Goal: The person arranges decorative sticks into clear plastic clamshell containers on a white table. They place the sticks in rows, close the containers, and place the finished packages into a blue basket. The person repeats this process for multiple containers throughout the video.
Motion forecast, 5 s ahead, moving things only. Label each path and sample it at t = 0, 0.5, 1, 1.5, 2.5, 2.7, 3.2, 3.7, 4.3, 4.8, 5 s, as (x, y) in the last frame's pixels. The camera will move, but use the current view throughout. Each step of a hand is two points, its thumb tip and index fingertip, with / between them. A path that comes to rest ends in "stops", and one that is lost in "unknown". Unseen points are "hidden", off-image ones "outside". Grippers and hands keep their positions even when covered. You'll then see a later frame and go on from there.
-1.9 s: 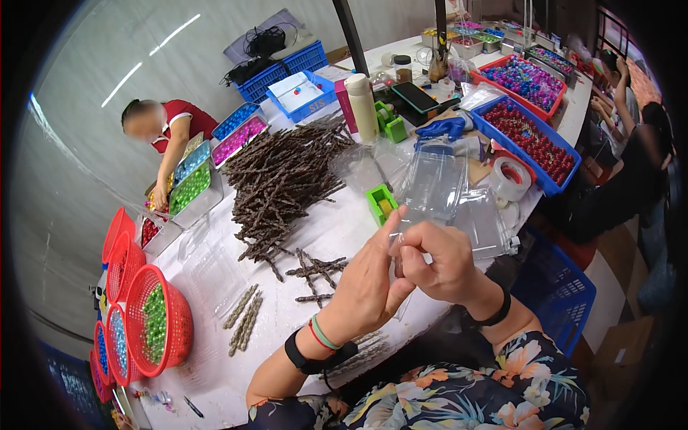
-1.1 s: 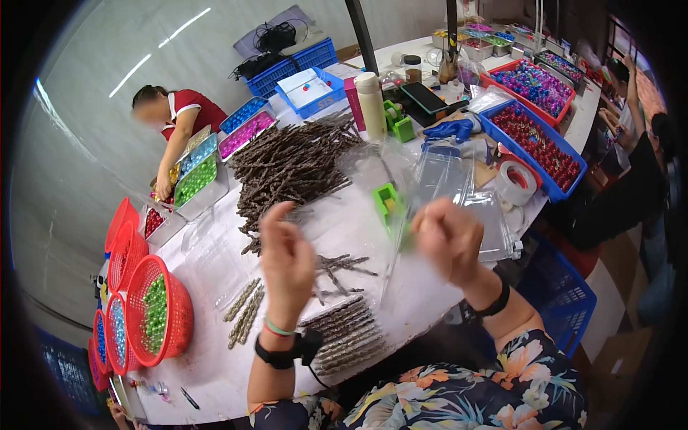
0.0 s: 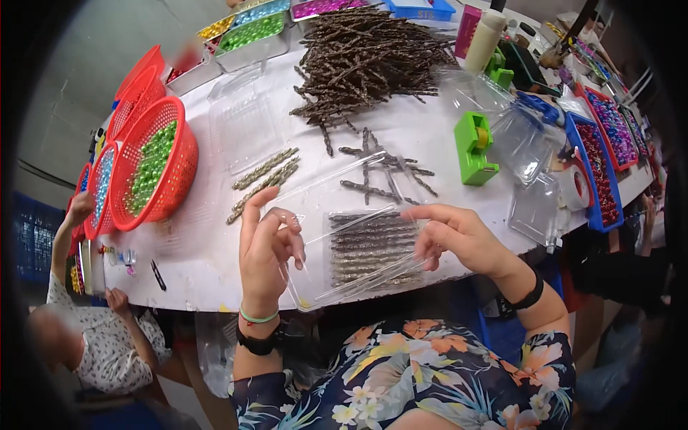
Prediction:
clear plastic lid: (346, 228) (356, 217) (379, 249) (381, 248) (391, 243) (388, 241) (407, 236) (437, 269) (460, 234) (465, 224) (468, 225)
clear tray packed with sticks: (374, 249) (374, 249) (374, 249) (374, 249) (392, 244) (389, 242) (410, 238) (442, 271) (463, 237) (470, 227) (473, 228)
left hand: (273, 214)/(277, 189) (351, 238)/(358, 215) (258, 246)/(255, 225) (382, 296)/(371, 242) (397, 295)/(415, 253) (397, 294)/(413, 251) (389, 240)/(388, 195) (426, 221)/(430, 209) (451, 191)/(451, 181) (452, 177)/(454, 173) (454, 179)/(458, 176)
right hand: (426, 226)/(404, 216) (430, 240)/(408, 168) (393, 207)/(379, 201) (396, 205)/(388, 196) (434, 220)/(447, 216) (427, 247)/(442, 247) (449, 241)/(447, 221) (485, 203)/(477, 195) (490, 179)/(487, 190) (456, 313)/(452, 317) (456, 285)/(451, 287)

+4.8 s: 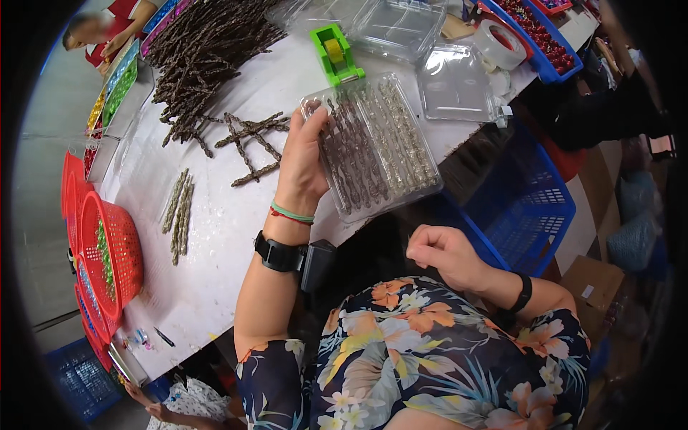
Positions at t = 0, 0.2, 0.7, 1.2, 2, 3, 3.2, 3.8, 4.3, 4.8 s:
clear plastic lid: (371, 147) (373, 146) (376, 142) (378, 181) (360, 208) (278, 128) (285, 126) (342, 137) (396, 149) (531, 178)
clear tray packed with sticks: (371, 149) (373, 149) (378, 146) (380, 184) (365, 210) (277, 131) (285, 129) (338, 141) (390, 153) (528, 180)
left hand: (323, 108)/(328, 101) (324, 109)/(333, 102) (332, 112)/(340, 99) (335, 147)/(339, 127) (335, 174)/(329, 153) (201, 141)/(195, 125) (214, 148)/(198, 128) (285, 181)/(284, 145) (323, 170)/(331, 158) (384, 217)/(373, 172)
right hand: (409, 249)/(409, 254) (398, 217)/(397, 220) (405, 162)/(393, 136) (396, 67)/(348, 102) (352, 114)/(351, 118) (416, 137)/(358, 153) (376, 161)/(347, 165) (381, 155)/(374, 137) (433, 162)/(412, 143) (546, 197)/(536, 191)

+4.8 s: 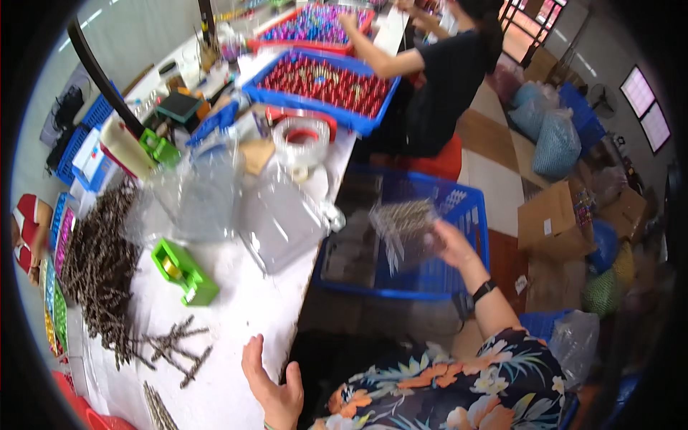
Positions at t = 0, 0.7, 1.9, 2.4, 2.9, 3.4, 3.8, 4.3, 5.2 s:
clear plastic lid: (406, 231) (408, 241) (356, 218) (354, 229) (353, 228) (353, 228) hidden hidden hidden
clear tray packed with sticks: (406, 231) (408, 241) (356, 218) (354, 229) (353, 228) (353, 228) hidden hidden hidden
left hand: (290, 364)/(258, 341) (290, 369)/(269, 350) (290, 364)/(263, 345) (287, 369)/(263, 348) (286, 367)/(262, 347) (290, 370)/(265, 350) (297, 364)/(272, 343) (275, 383)/(275, 378) (142, 422)/(135, 416)
right hand: (438, 224)/(426, 224) (431, 244)/(425, 246) (365, 212)/(382, 204) (357, 233)/(385, 222) (351, 239)/(379, 221) (340, 281)/(337, 241) (338, 263)/(335, 239) (355, 258)/(354, 261) (281, 381)/(273, 380)

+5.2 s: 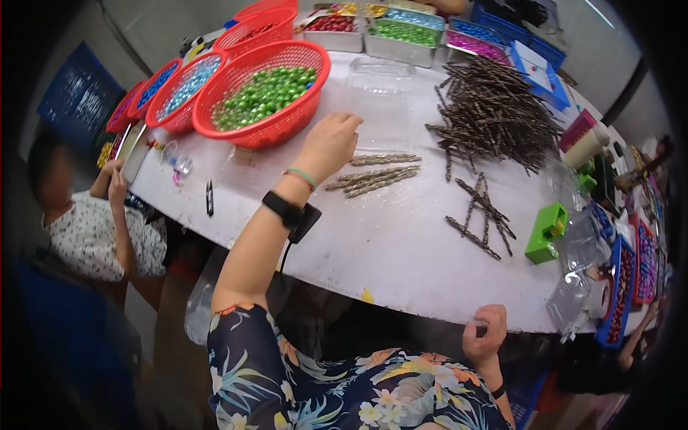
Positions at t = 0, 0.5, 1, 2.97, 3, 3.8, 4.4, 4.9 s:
clear grooved plastic tray: (378, 116) (387, 106) (411, 279) (441, 292) (441, 293) (439, 291) (438, 291) (433, 293)
dark brown twisted stick: (473, 238) (473, 238) (469, 235) (448, 259) stops
dark brown twisted stick: (470, 210) (470, 210) (470, 210) (454, 272) (454, 273) (449, 260) stops
dark brown twisted stick: (492, 207) (492, 207) (492, 207) (492, 207) (492, 207) (494, 213) (499, 265) (433, 270)
left hand: (354, 136)/(359, 126) (368, 133)/(379, 125) (360, 297)/(373, 288) (406, 335)/(424, 301) (406, 335)/(424, 301) unknown
right hand: (470, 323)/(478, 319) (482, 325)/(485, 324) (491, 262)/(495, 258) (489, 285)/(490, 282) (487, 286)/(488, 283) (486, 239)/(492, 233) (511, 273)/(517, 262) (436, 283)/(438, 274)

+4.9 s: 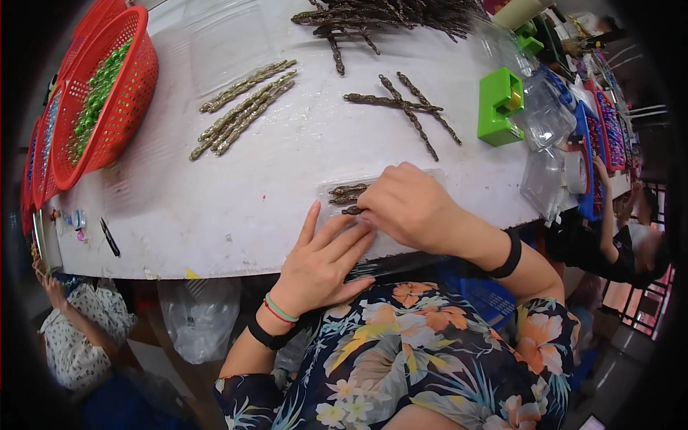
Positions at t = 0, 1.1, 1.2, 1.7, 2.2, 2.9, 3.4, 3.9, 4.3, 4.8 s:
clear grooved plastic tray: (376, 220) (381, 215) (379, 214) (382, 212) (382, 214) (378, 211) (377, 212) (377, 211) (355, 208) (358, 209)
dark brown twisted stick: (360, 209) (375, 197) stops
dark brown twisted stick: (411, 118) (371, 208) stops
dark brown twisted stick: (392, 103) (392, 103) (392, 103) (387, 100) (376, 214) (365, 212) stops
dark brown twisted stick: (430, 109) (430, 109) (430, 109) (430, 109) (430, 109) (411, 94) (370, 180) (331, 177) stops
bunch of gold twisted sticks: (245, 107) (245, 107) (245, 107) (245, 107) (245, 107) (245, 107) (245, 107) (245, 107) (245, 107) (233, 117)
left hand: (366, 277)/(370, 234) (364, 274)/(367, 239) (363, 274)/(366, 239) (362, 272)/(364, 240) (362, 274)/(368, 244) (361, 270)/(364, 243) (360, 272)/(363, 245) (363, 272)/(363, 247) (350, 269)/(346, 248) (352, 268)/(347, 248)
right hand: (374, 216)/(371, 205) (422, 207)/(424, 201) (412, 209)/(416, 205) (423, 106)/(425, 102) (425, 215)/(425, 207) (438, 119)/(439, 118) (401, 176)/(405, 173) (367, 129)/(359, 121) (318, 66)/(308, 51) (278, 122)/(262, 94)

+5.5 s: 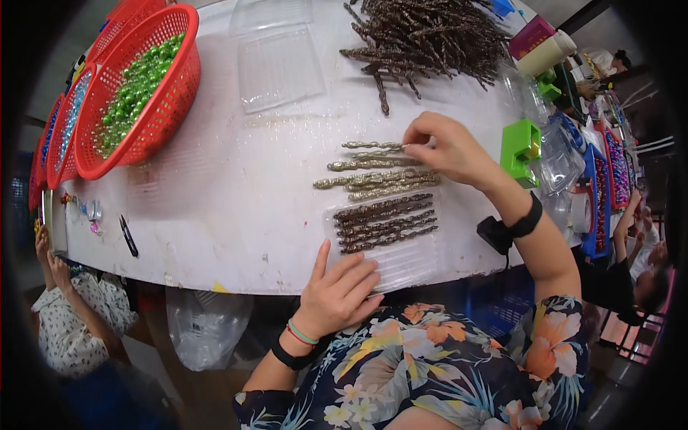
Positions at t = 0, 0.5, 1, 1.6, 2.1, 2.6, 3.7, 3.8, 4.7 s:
gold twisted stick: (374, 145) (378, 252) stops
gold twisted stick: (392, 190) (392, 190) (392, 190) (381, 185) (376, 260) (374, 260) (375, 250) stops
gold twisted stick: (391, 183) (391, 183) (391, 183) (391, 183) (391, 183) (391, 183) (377, 261) stops
gold twisted stick: (392, 176) (392, 176) (392, 176) (392, 176) (392, 176) (392, 176) (392, 176) (392, 176) (377, 260)
left hand: (375, 295)/(373, 279) (375, 295)/(375, 283) (372, 294)/(374, 283) (370, 293)/(373, 284) (367, 296)/(372, 289) (367, 296)/(371, 289) (364, 291)/(371, 288) (365, 290)/(370, 287) (369, 284)/(353, 278)
right hand: (411, 152)/(412, 146) (415, 248)/(415, 242) (413, 224)/(415, 220) (425, 186)/(428, 182) (414, 256)/(419, 252) (412, 258)/(416, 254) (414, 262)/(417, 258) (415, 248)/(418, 244) (414, 259)/(417, 254)

